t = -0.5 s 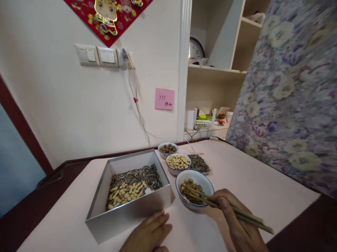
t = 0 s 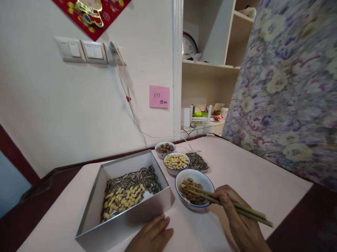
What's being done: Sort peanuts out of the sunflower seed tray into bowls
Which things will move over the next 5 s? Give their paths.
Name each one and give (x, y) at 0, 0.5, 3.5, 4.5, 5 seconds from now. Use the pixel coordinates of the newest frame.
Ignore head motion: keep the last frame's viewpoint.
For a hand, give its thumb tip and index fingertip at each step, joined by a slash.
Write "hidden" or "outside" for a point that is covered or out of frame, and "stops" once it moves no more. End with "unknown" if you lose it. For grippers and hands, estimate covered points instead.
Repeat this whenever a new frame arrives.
pair of wooden chopsticks: (227, 204) (242, 204) hidden (147, 177) (174, 153)
pale peanut in shell: (183, 186) (188, 173) hidden hidden hidden
pale peanut in shell: hidden hidden hidden (128, 195) (141, 161)
left hand: (166, 249)/(171, 232) (166, 248)/(170, 232) (172, 250)/(174, 237) (155, 250)/(174, 234) (155, 247)/(172, 235)
right hand: (219, 195)/(213, 199) (238, 193)/(224, 194) unknown

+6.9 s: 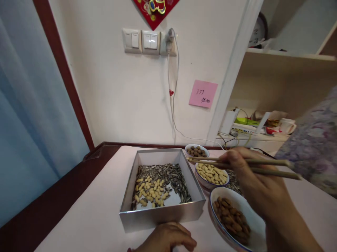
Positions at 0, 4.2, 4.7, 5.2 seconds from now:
pair of wooden chopsticks: (243, 166) (230, 165) (181, 184) (202, 174)
pale peanut in shell: hidden hidden (157, 189) (165, 171)
right hand: (227, 153)/(220, 163) (218, 153)/(211, 161) (174, 174)/(181, 190) (194, 164)/(195, 179)

